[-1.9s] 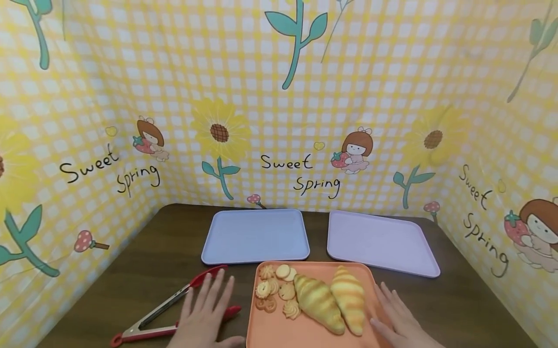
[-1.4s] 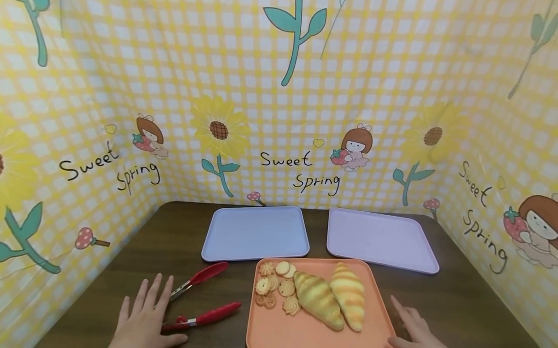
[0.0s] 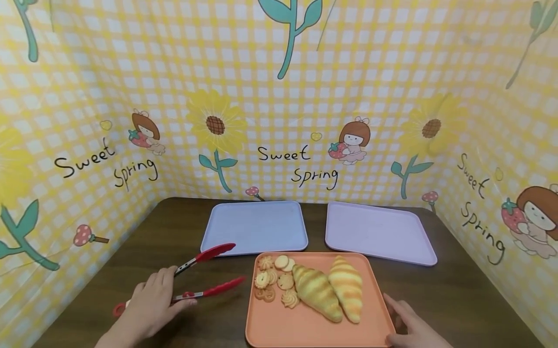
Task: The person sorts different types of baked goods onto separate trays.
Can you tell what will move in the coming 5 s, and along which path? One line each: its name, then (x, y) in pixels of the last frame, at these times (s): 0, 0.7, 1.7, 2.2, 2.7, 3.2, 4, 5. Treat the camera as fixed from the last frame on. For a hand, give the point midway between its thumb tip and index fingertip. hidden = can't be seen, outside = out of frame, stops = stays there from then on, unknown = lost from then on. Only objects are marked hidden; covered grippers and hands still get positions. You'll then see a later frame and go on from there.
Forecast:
red-tipped metal tongs: (185, 281) (210, 270) (267, 272) (271, 269) (272, 268) (269, 268) (283, 234) (316, 214)
darker greenish-brown croissant: (316, 292) (316, 292) (316, 292) (317, 290) (319, 291) (319, 288) (338, 240) (349, 196)
left hand: (180, 283) (210, 270) (261, 273) (265, 271) (264, 271) (260, 270) (278, 237) (311, 215)

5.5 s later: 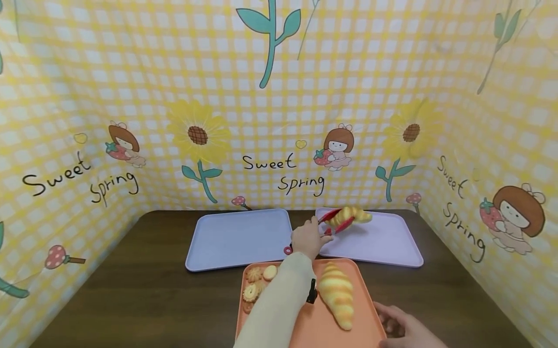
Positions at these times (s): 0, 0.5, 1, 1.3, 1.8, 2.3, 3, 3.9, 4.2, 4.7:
red-tipped metal tongs: (321, 230) (322, 233) (317, 233) (316, 230) (310, 231) (304, 240) (295, 262) (296, 268) stops
darker greenish-brown croissant: (348, 216) (345, 225) stops
left hand: (314, 230) (315, 234) (309, 232) (309, 230) (305, 232) (296, 244) (288, 263) (289, 267) (286, 272) (286, 275)

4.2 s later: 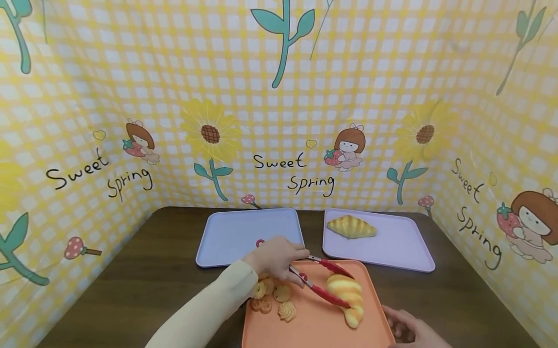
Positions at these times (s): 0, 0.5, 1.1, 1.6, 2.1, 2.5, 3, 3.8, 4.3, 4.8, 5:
red-tipped metal tongs: (303, 269) (303, 269) (303, 273) (303, 268) (316, 256) (332, 248) (342, 246) (349, 250) stops
orange-striped yellow croissant: (347, 293) (347, 291) (348, 291) (351, 278) (365, 260) (371, 245) (373, 244) (374, 248) stops
left hand: (294, 272) (294, 274) (295, 276) (294, 272) (309, 261) (323, 252) (334, 249) (341, 252) (340, 255) (341, 251) (341, 250)

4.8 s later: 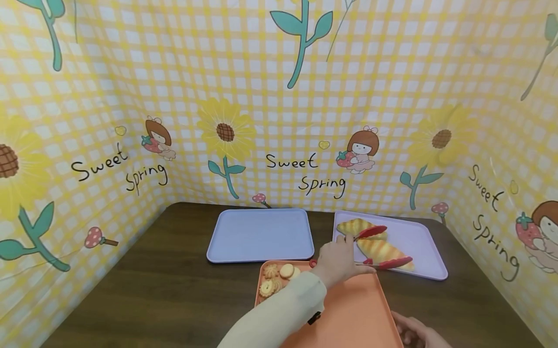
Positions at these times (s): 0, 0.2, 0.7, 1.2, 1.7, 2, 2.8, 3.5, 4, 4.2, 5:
red-tipped metal tongs: (359, 252) (358, 252) (341, 252) (301, 246) (266, 265) (251, 285) (240, 304) (242, 306) (241, 306) (242, 303) (250, 292)
golden swirl cookie: (295, 311) (295, 311) (295, 311) (295, 311) (295, 311) (295, 311) (295, 311) (295, 311) (296, 314) (296, 310) (304, 294)
left hand: (350, 253) (351, 252) (332, 254) (295, 248) (261, 267) (246, 288) (237, 307) (241, 309) (240, 311) (240, 308) (247, 295)

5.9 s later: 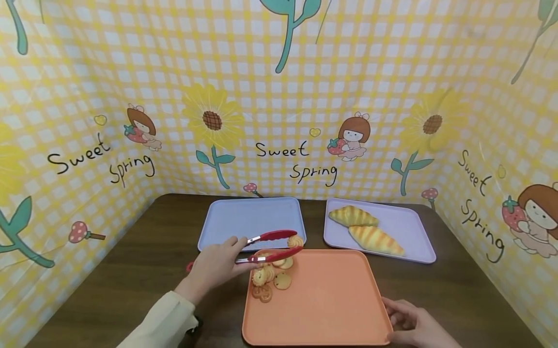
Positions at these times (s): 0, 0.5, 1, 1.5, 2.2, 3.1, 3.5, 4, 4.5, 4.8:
red-tipped metal tongs: (248, 251) (251, 234) (252, 223) (250, 217) (243, 220) (241, 218) (240, 219) (233, 228) (222, 251) (212, 268)
golden swirl cookie: (296, 242) (293, 224) (288, 211) (280, 202) (265, 206) stops
left hand: (243, 255) (247, 237) (248, 223) (248, 217) (239, 220) (235, 219) (233, 219) (228, 232) (219, 256) (210, 269)

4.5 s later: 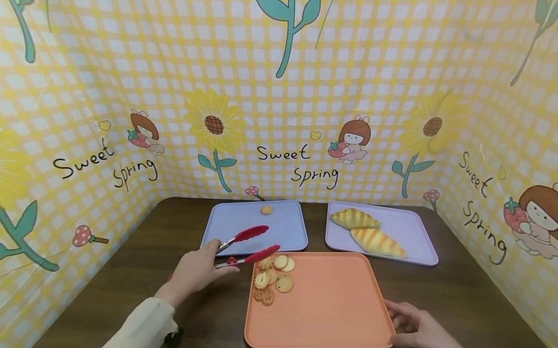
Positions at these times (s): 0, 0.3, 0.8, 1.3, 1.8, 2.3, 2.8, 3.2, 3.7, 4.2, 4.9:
red-tipped metal tongs: (224, 253) (214, 270) (206, 282) (207, 283) (208, 282) (211, 274) (217, 258) (219, 247) (220, 232) (222, 224) (220, 221)
pale round scalloped cookie: (262, 280) (262, 280) (262, 280) (262, 280) (262, 280) (265, 271) (267, 251) (264, 235) (259, 219) (255, 212) (247, 211)
left hand: (221, 259) (212, 272) (206, 284) (207, 284) (207, 286) (210, 278) (213, 263) (214, 252) (215, 236) (218, 228) (216, 222)

